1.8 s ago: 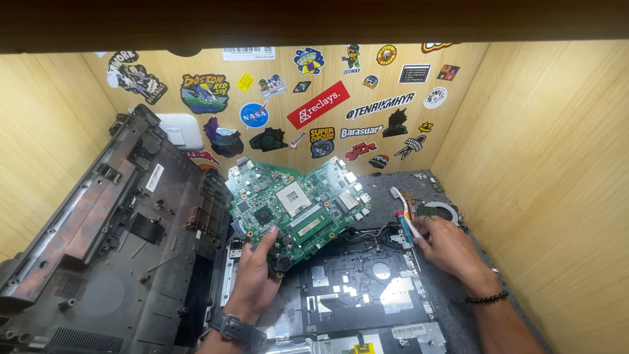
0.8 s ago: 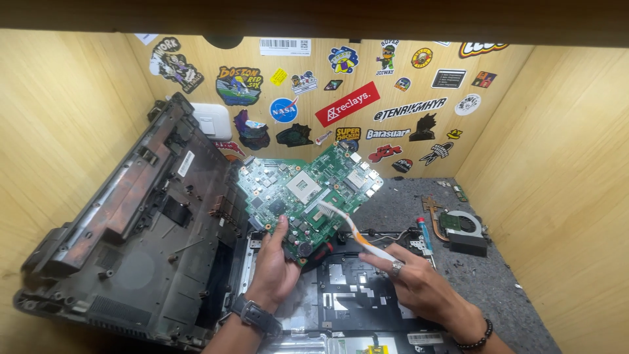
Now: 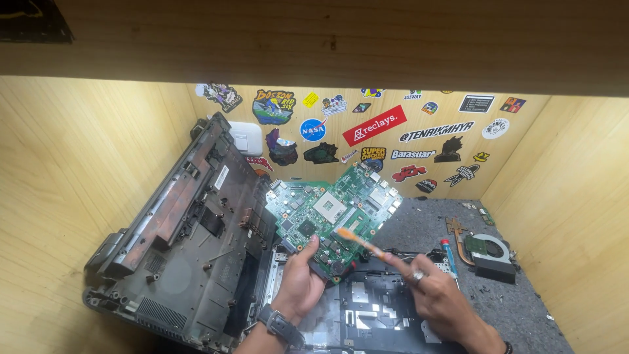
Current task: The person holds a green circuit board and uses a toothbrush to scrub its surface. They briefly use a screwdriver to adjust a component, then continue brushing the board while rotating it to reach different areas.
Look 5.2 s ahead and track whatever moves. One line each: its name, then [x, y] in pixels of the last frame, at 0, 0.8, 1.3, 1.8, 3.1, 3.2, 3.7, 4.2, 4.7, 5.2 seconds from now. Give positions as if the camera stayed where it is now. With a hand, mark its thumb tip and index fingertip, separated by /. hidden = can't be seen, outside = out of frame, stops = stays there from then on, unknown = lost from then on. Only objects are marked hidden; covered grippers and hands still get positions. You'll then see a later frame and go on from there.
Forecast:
green laptop motherboard: [331, 217] [356, 225] [365, 231] [374, 238] [349, 229] [344, 227] [344, 228] [337, 223] [330, 219] [328, 221]
orange and white toothbrush: [375, 251] [406, 312] [435, 294] [415, 274] [469, 239] [487, 232] [474, 234] [384, 253] [392, 242] [390, 243]
green RAM stick: [351, 224] [365, 246] [373, 255] [382, 262] [468, 240] [473, 239] [472, 243] [479, 250] stops
left hand: [316, 238]/[329, 238] [347, 258]/[338, 265] [357, 266]/[341, 254] [366, 274]/[334, 252] [327, 239]/[302, 233] [323, 236]/[293, 234] [323, 237]/[299, 226] [311, 234]/[303, 222] [310, 236]/[299, 225] [311, 238]/[297, 224]
right hand: [411, 279]/[386, 254] [394, 283]/[401, 259] [414, 262]/[450, 232] [409, 259]/[437, 230] [490, 237]/[477, 227] [496, 242]/[493, 242] [482, 252]/[486, 241] [414, 272]/[389, 245] [415, 264]/[398, 240] [409, 267]/[396, 239]

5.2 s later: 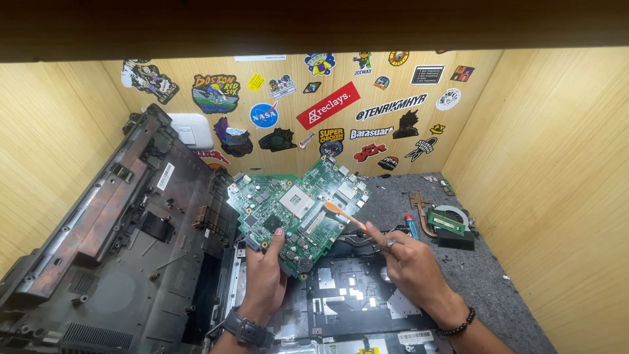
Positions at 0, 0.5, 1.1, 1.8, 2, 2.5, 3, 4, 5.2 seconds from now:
orange and white toothbrush: [363, 227] [358, 232] [355, 237] [363, 231] [362, 233] [350, 251] [342, 261] [348, 261] [375, 230]
left hand: [281, 232]/[266, 218] [281, 232]/[266, 221] [283, 232]/[270, 224] [281, 229]/[267, 222] [280, 228]/[269, 228] [271, 229]/[261, 225] [270, 228]/[269, 222] [297, 239]/[301, 245] [290, 236]/[255, 246]
right hand: [383, 249]/[368, 223] [373, 252]/[363, 228] [369, 254]/[360, 232] [377, 248]/[367, 228] [378, 247]/[365, 229] [369, 264]/[354, 248] [362, 273]/[346, 256] [367, 274]/[353, 259] [386, 245]/[382, 232]

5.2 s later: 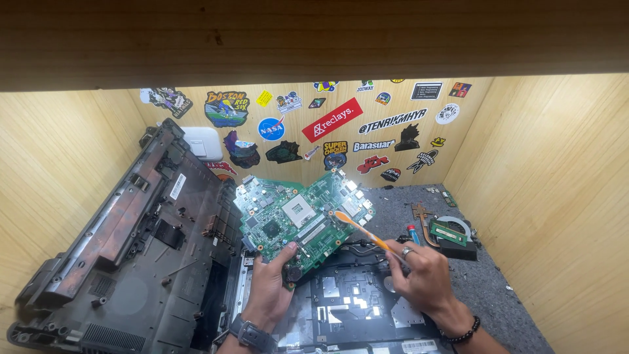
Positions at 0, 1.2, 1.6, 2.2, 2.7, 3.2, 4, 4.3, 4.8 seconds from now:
left hand: [294, 246]/[260, 256] [298, 249]/[286, 245] [297, 248]/[283, 245] [294, 246]/[277, 242] [291, 245]/[271, 240] [287, 242]/[268, 240] [294, 244]/[278, 239] [291, 243]/[262, 249] [300, 248]/[281, 244]
right hand: [389, 256]/[384, 243] [388, 260]/[386, 246] [387, 259]/[383, 248] [384, 261]/[382, 250] [383, 261]/[383, 253] [381, 263]/[381, 259] [379, 268]/[380, 264] [378, 268]/[379, 263] [381, 264]/[381, 258]

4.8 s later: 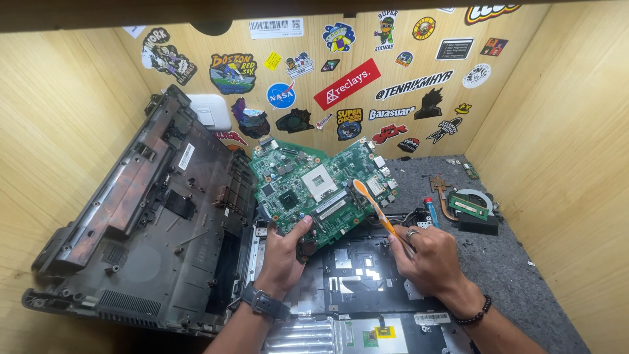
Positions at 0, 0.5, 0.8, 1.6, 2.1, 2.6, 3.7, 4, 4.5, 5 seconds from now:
green laptop motherboard: [323, 193] [312, 189] [330, 195] [320, 192] [323, 193] [319, 189] [314, 192] [311, 192] [318, 194] [337, 207]
orange and white toothbrush: [384, 219] [382, 223] [386, 219] [382, 222] [383, 222] [400, 209] [400, 210] [386, 224] [400, 212] [444, 194]
left hand: [309, 221]/[289, 216] [301, 218]/[273, 222] [313, 225]/[297, 214] [307, 220]/[293, 209] [308, 221]/[289, 211] [304, 218]/[272, 225] [301, 221]/[277, 211] [298, 219]/[277, 214] [302, 223]/[279, 216] [312, 234]/[291, 215]
right hand: [393, 238]/[393, 232] [390, 241]/[393, 241] [392, 236]/[397, 242] [391, 241]/[397, 247] [391, 239]/[393, 236] [406, 227]/[407, 221] [408, 228]/[409, 227] [393, 241]/[399, 242] [406, 230]/[409, 228] [424, 227]/[413, 214]

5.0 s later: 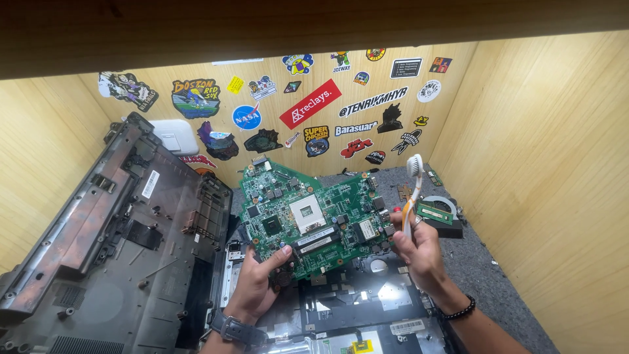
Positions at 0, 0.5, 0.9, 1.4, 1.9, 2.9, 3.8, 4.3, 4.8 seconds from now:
green laptop motherboard: [313, 221] [319, 225] [324, 229] [292, 208] [303, 214] [265, 201] [313, 239] [279, 205] [310, 226]
orange and white toothbrush: [412, 202] [401, 206] [413, 206] [371, 224] [381, 219] [420, 198] [425, 207] [414, 212] [414, 212]
red and black screwdriver: hidden hidden hidden hidden hidden [281, 274] [281, 274] [281, 274] [335, 258]
left hand: [289, 250]/[268, 233] [296, 254]/[279, 239] [300, 256]/[280, 249] [275, 242]/[281, 237] [285, 243]/[267, 236] [253, 233]/[252, 234] [288, 255]/[263, 274] [248, 236]/[242, 241] [270, 249]/[263, 252]
right hand: [396, 234]/[386, 223] [369, 238]/[386, 241] [375, 233]/[398, 243] [379, 234]/[386, 253] [385, 227]/[386, 239] [425, 217]/[423, 198] [452, 204]/[444, 200] [378, 231]/[372, 222] [380, 241]/[373, 218]

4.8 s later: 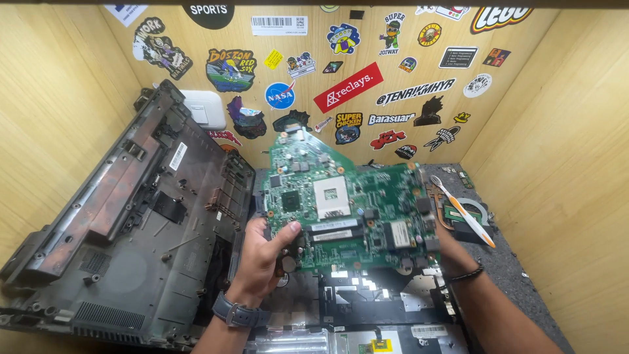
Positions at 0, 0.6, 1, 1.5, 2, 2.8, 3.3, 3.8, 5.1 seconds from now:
green laptop motherboard: [339, 206] [343, 255] [347, 254] [345, 261] stops
red and black screwdriver: [368, 239] [499, 216] [460, 215] [448, 221] [443, 228] [436, 236] [430, 234] [437, 231] [452, 211]
left hand: [299, 225]/[290, 227] [315, 248]/[277, 221] [320, 254]/[301, 222] [363, 318]/[365, 304] [362, 321]/[364, 310] [362, 321]/[362, 309] [361, 320]/[362, 307] stops
right hand: [405, 230]/[398, 207] [554, 211]/[551, 175] [504, 212]/[495, 177] [492, 218]/[479, 180] [489, 231]/[478, 196] [474, 250]/[455, 211] [485, 255]/[433, 242] [494, 256]/[442, 230] [481, 231]/[439, 221]

